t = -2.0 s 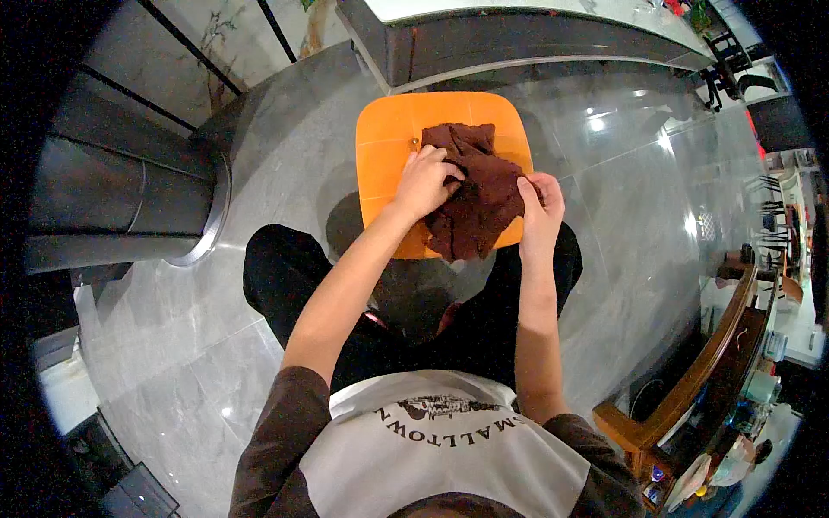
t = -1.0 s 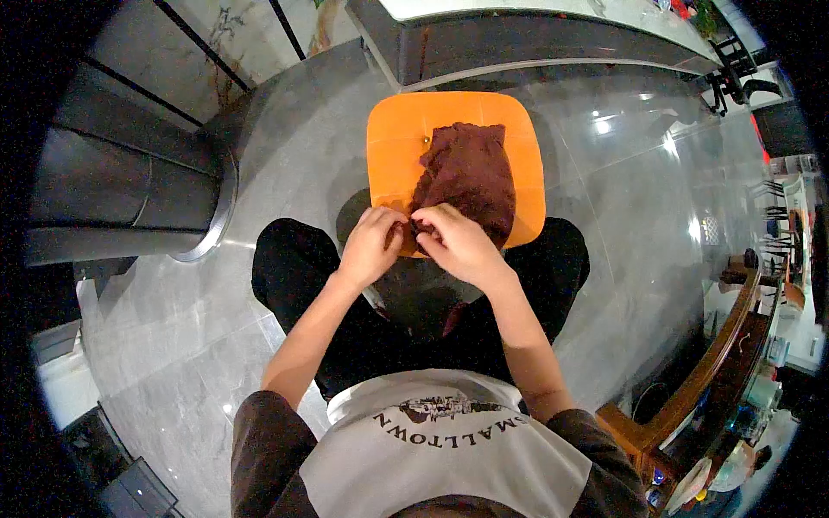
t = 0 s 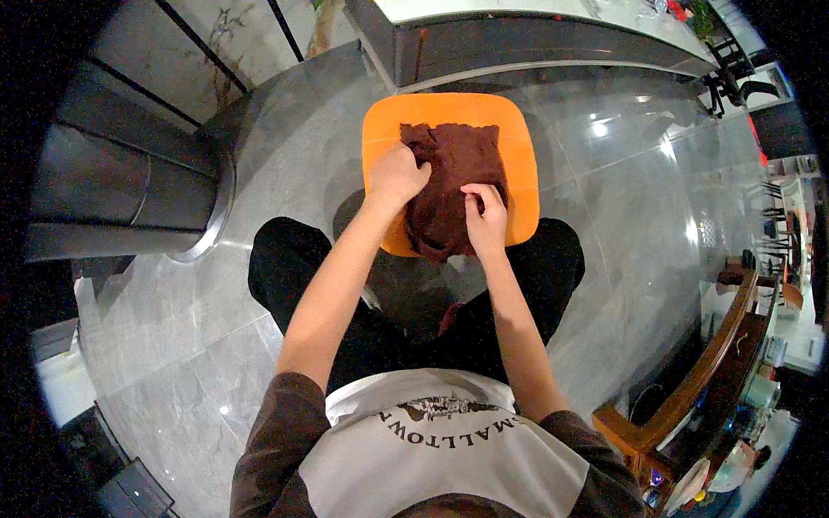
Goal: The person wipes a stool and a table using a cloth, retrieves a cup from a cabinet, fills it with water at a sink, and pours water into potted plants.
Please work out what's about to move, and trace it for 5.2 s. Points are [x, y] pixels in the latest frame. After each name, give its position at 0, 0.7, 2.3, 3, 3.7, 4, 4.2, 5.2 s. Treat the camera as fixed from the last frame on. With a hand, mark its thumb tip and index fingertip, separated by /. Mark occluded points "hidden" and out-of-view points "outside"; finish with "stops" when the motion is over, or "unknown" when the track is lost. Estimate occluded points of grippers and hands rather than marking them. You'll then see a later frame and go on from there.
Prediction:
brown cloth: [452, 186] [454, 190] [491, 278] [546, 281] [532, 279] [549, 269] [577, 265] [510, 135]
left hand: [426, 163]/[405, 159] [439, 147]/[436, 149] [480, 225]/[476, 232] [405, 120]/[403, 98] [389, 94]/[387, 95] [324, 121]/[322, 125] [304, 137]/[296, 140] [400, 168]/[361, 145]
right hand: [471, 196]/[468, 189] [476, 181]/[474, 172] [493, 276]/[484, 248] [605, 297]/[574, 257] [591, 290]/[558, 259] [611, 289]/[587, 253] [632, 288]/[615, 250] [467, 133]/[483, 102]

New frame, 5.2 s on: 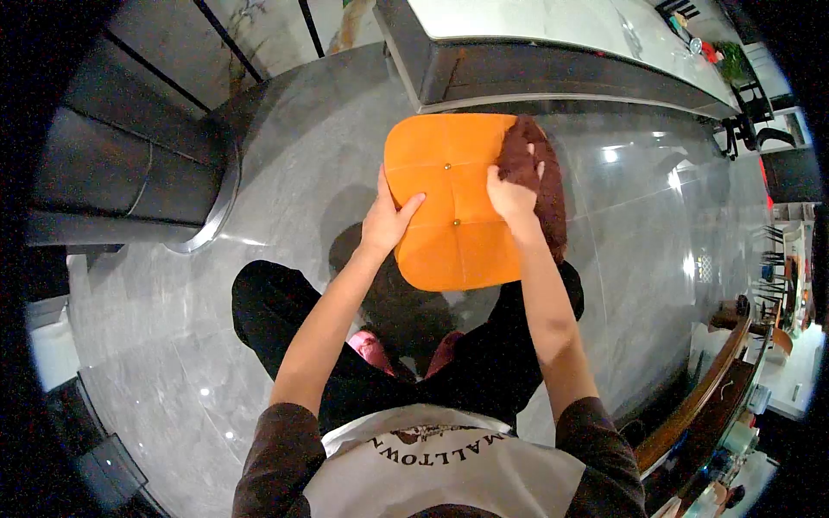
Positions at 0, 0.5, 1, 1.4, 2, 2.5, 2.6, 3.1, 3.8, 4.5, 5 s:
brown cloth: [538, 175] [522, 191] [487, 253] [518, 239] [462, 148] [451, 185] [447, 201] [468, 297] [550, 180] [498, 161] [505, 249]
left hand: [421, 196]/[381, 165] [416, 187]/[381, 165] [416, 186]/[384, 164] [415, 187]/[389, 163] [401, 180]/[388, 163] [373, 166]/[391, 172] [382, 169]/[392, 170] [419, 178]/[378, 161] stops
right hand: [494, 166]/[515, 136] [468, 209]/[473, 169] [446, 299]/[445, 253] [557, 243]/[542, 213] [397, 149]/[395, 116] [403, 223]/[388, 187] [408, 250]/[391, 214] [494, 306]/[465, 281] [524, 133]/[539, 130] [459, 186]/[456, 150] [481, 297]/[472, 259]

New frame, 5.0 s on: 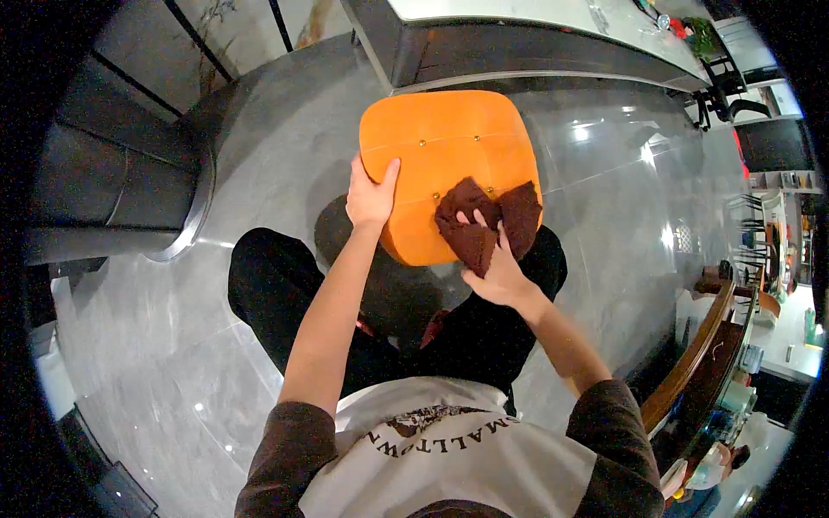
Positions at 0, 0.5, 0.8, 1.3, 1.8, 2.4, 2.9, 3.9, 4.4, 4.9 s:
brown cloth: [484, 220] [524, 282] [594, 251] [494, 102] [503, 130] [526, 219] [549, 225] [521, 249] [539, 217] [461, 225]
orange cushioned stool: [452, 170] [454, 170] [454, 170] [452, 170] [452, 173] [453, 170] [452, 169] [452, 169] [452, 168] [344, 171]
left hand: [396, 162]/[363, 152] [396, 162]/[364, 155] [396, 161]/[364, 154] [396, 161]/[365, 154] [396, 161]/[365, 154] [396, 161]/[363, 153] [395, 161]/[363, 153] [391, 166]/[367, 157] [401, 189]/[379, 175] [271, 204]/[262, 197]
right hand: [465, 270]/[453, 233] [573, 305]/[557, 272] [597, 253]/[578, 233] [480, 111]/[483, 87] [490, 163]/[483, 130] [505, 263]/[505, 220] [564, 223]/[553, 205] [554, 227]/[552, 207] [543, 180]/[525, 176] [458, 167]/[436, 164]

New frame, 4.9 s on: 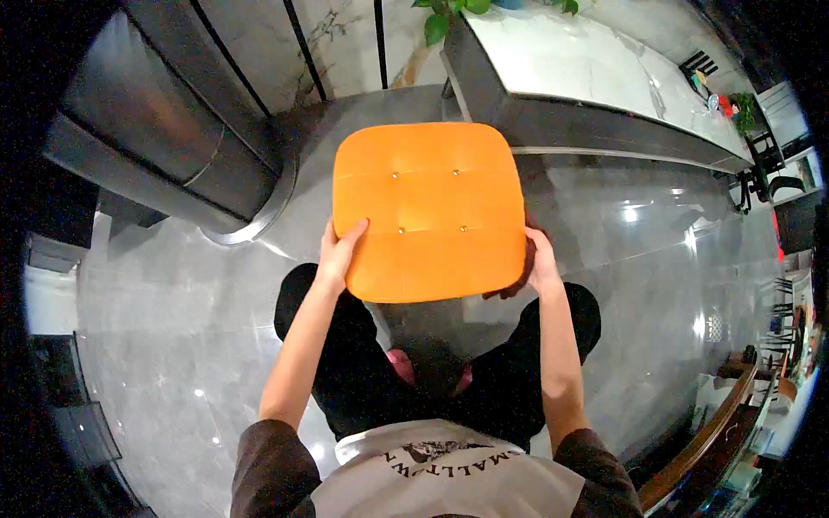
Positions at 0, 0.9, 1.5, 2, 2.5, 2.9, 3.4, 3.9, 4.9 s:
brown cloth: [521, 275] [441, 115] [423, 114] [428, 82] [443, 145] [432, 78] [446, 98] [458, 115] [549, 224]
orange cushioned stool: [429, 207] [357, 90] [355, 91] stops
left hand: [363, 217]/[352, 209] [295, 97]/[290, 102] [308, 98]/[302, 102] [319, 85]/[309, 75] [405, 136]/[424, 137] [445, 71]/[445, 84] [438, 69]/[443, 76] [472, 121]/[469, 136] [532, 176]/[558, 189]
right hand: [527, 224]/[509, 218] [426, 87]/[417, 94] [419, 86]/[413, 94] [448, 79]/[432, 79] [469, 96]/[473, 108] [505, 100]/[502, 91] [549, 94]/[540, 88] [521, 128]/[511, 108] [599, 225]/[560, 229]

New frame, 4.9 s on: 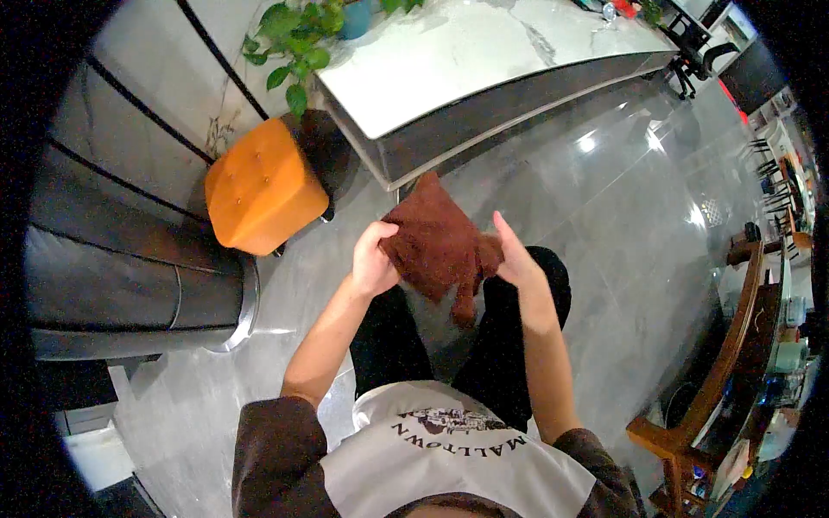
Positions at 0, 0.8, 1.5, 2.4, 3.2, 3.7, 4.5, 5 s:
brown cloth: [438, 243] [500, 208] [401, 158] [458, 126] [507, 105] [518, 103] [569, 88] [592, 76]
left hand: [389, 220]/[426, 212] [409, 100]/[392, 79] [382, 91]/[385, 85] [374, 95]/[384, 87] [382, 96]/[382, 91] [405, 101]/[391, 82] [404, 101]/[397, 83] [435, 84]/[428, 69]
right hand: [498, 215]/[461, 236] [500, 205]/[480, 206] [382, 162]/[375, 148] [437, 130]/[436, 118] [490, 107]/[489, 95] [502, 108]/[503, 96] [554, 86]/[558, 81] [583, 75]/[584, 67]

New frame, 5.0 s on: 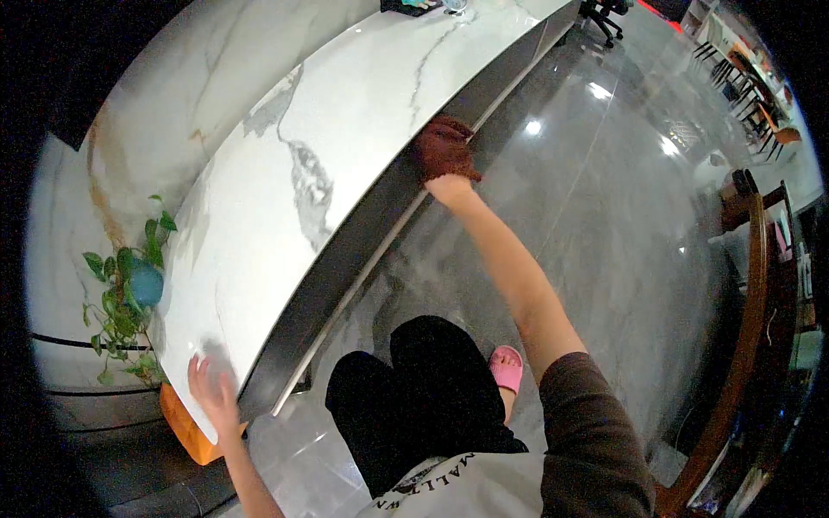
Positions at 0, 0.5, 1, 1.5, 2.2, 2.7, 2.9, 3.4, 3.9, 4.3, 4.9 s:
brown cloth: [446, 149] [489, 151] [342, 282] [274, 424] [262, 414] [317, 375] [308, 352] [336, 334] [368, 293] [400, 235] [435, 190]
left hand: [223, 375]/[208, 357] [263, 316]/[248, 291] [236, 324]/[241, 306] [206, 383]/[191, 358] [216, 371]/[205, 343] [220, 371]/[212, 342] [220, 368]/[212, 338] unknown
right hand: [428, 159]/[426, 140] [477, 154]/[481, 148] [309, 300]/[332, 275] [246, 420]/[251, 416] [239, 432]/[240, 427] [297, 366]/[287, 355] [278, 368]/[267, 358] [315, 329]/[304, 317] [352, 285]/[342, 273] [364, 244]/[351, 233] [421, 188]/[409, 183]

